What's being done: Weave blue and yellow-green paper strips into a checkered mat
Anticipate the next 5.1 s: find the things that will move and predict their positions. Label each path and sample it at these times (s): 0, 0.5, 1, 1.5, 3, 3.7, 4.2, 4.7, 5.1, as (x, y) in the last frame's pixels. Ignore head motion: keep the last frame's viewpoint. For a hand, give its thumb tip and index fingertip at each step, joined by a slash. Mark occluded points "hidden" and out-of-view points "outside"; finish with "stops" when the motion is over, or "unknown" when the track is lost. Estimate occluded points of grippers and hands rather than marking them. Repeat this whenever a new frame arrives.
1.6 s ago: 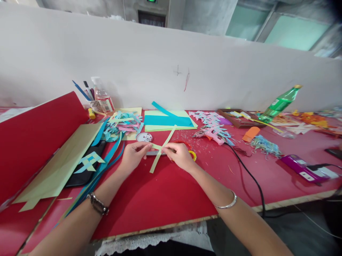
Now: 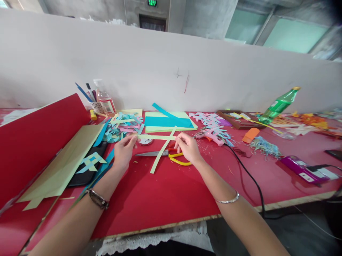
yellow-green paper strip: (162, 149) (162, 149) (164, 150) (171, 143) (168, 165) (162, 153) (158, 151) (163, 157) (162, 156)
left hand: (137, 137)/(139, 138) (135, 137)/(138, 138) (139, 140)/(137, 135) (163, 163)/(164, 142) (153, 155)/(166, 155) (157, 153)/(156, 141) (155, 148)/(154, 151) (158, 151)/(156, 140) (157, 149)/(158, 151)
right hand: (176, 137)/(178, 144) (175, 137)/(173, 140) (163, 155)/(160, 153) (172, 143)/(169, 148) (163, 150)/(166, 153) (161, 151)/(163, 157) (161, 153)/(162, 158) (158, 158)/(157, 158) (159, 157)/(158, 158)

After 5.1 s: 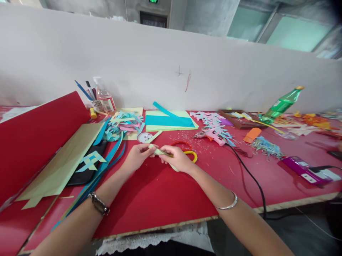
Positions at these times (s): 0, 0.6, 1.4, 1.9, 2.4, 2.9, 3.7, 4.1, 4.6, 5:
yellow-green paper strip: (163, 156) (164, 157) (163, 154) (161, 150) (160, 148) (158, 141) (157, 135) (157, 135) (163, 122) (149, 142)
blue paper strip: (89, 186) (89, 186) (89, 186) (89, 186) (89, 186) (89, 186) (89, 186) (89, 186) (91, 180) (92, 177)
left hand: (157, 148)/(158, 151) (159, 150)/(159, 145) (157, 147)/(157, 151) (155, 145)/(155, 150) (153, 143)/(154, 149) (143, 138)/(145, 142) (138, 136)/(139, 137) (140, 136)/(141, 141) (123, 150)/(124, 148) (99, 174)/(100, 175)
right hand: (159, 156)/(158, 157) (159, 154)/(160, 158) (161, 152)/(159, 155) (162, 152)/(161, 154) (163, 151)/(163, 156) (169, 144)/(168, 147) (177, 136)/(175, 141) (177, 135)/(176, 141) (181, 123)/(180, 130) (166, 128)/(168, 133)

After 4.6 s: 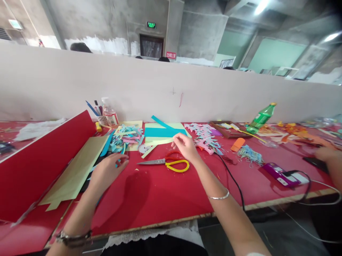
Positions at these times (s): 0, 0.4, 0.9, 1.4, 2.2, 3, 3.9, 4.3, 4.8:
yellow-green paper strip: (159, 142) (151, 154) stops
yellow-green paper strip: hidden (120, 159) (124, 166) (127, 158) (150, 161) (148, 169) (155, 160) (156, 159) (157, 156)
blue paper strip: hidden (119, 171) (128, 171) (128, 181) stops
blue paper strip: hidden (115, 163) (119, 177) (118, 183) stops
blue paper strip: (106, 184) (104, 183) (107, 172) (110, 169) stops
left hand: (129, 160)/(129, 159) (108, 181)/(108, 182) (121, 179)/(114, 187) (126, 164)/(126, 170) (152, 164)/(151, 162) (152, 170)/(153, 173) (147, 159)/(147, 163) (145, 158)/(147, 162) (142, 155)/(145, 159)
right hand: (174, 138)/(174, 143) (163, 140)/(165, 145) (161, 144)/(161, 141) (142, 161)/(134, 151) (157, 159)/(157, 159) (153, 167)/(152, 167) (158, 162)/(159, 165) (161, 160)/(161, 162) (164, 157)/(165, 158)

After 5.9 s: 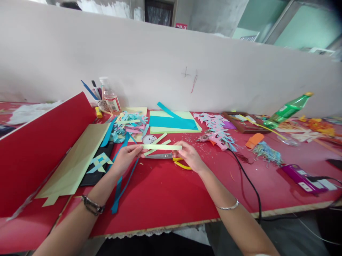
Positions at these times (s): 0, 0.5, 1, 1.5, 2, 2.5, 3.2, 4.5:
yellow-green paper strip: (162, 147) (161, 146) (162, 147) (163, 155) (158, 160) (155, 157) (157, 151) (160, 153)
blue paper strip: (131, 174) (131, 174) (131, 174) (131, 174) (131, 174) (131, 174) (125, 184) (152, 186)
left hand: (143, 147)/(146, 149) (144, 147)/(146, 150) (144, 148)/(146, 151) (152, 154)/(153, 159) (144, 162)/(145, 166) (133, 160)/(136, 163) (139, 166)/(132, 160) (155, 181)/(153, 184)
right hand: (177, 151)/(176, 151) (179, 144)/(178, 144) (181, 144)/(179, 145) (171, 152)/(170, 140) (172, 161)/(174, 166) (180, 156)/(180, 160) (172, 147)/(176, 151) (166, 173)/(167, 177)

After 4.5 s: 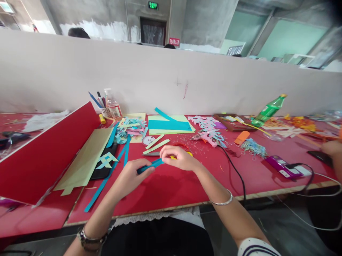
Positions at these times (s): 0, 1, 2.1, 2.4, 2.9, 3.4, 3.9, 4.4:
blue paper strip: (151, 166) (157, 172) (156, 169) (156, 169) (156, 168) (156, 168) (156, 165) (159, 166)
left hand: (154, 167)/(152, 172) (155, 173)/(156, 176) (149, 168)/(150, 165) (152, 169)/(153, 161) (151, 168)/(151, 170) (151, 168)/(149, 168) (150, 165)/(149, 167) (147, 164)/(147, 167)
right hand: (162, 161)/(163, 164) (157, 176)/(158, 173) (162, 172)/(164, 174) (160, 173)/(159, 170) (159, 169)/(163, 174) (158, 171)/(158, 172) (158, 169)/(158, 170) (162, 171)/(161, 170)

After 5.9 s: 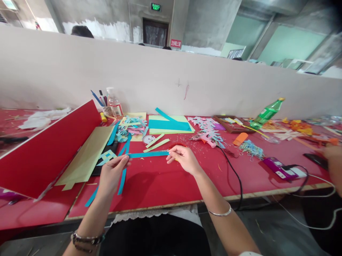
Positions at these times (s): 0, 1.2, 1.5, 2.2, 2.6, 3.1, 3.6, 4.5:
blue paper strip: (149, 154) (160, 146) (161, 146) stops
blue paper strip: (125, 171) (136, 174) (135, 172) (147, 170) (159, 159) (157, 163) stops
left hand: (128, 157)/(130, 156) (135, 176)/(140, 158) (137, 176)/(138, 158) (151, 164)/(149, 166) (154, 164)/(151, 171) (152, 167)/(151, 164) (153, 164)/(155, 157) (153, 166)/(152, 171)
right hand: (170, 151)/(170, 155) (166, 144)/(166, 138) (165, 146)/(163, 146) (151, 158)/(151, 157) (162, 159)/(163, 146) (163, 161)/(165, 164) (166, 158)/(166, 166) (164, 159)/(166, 163)

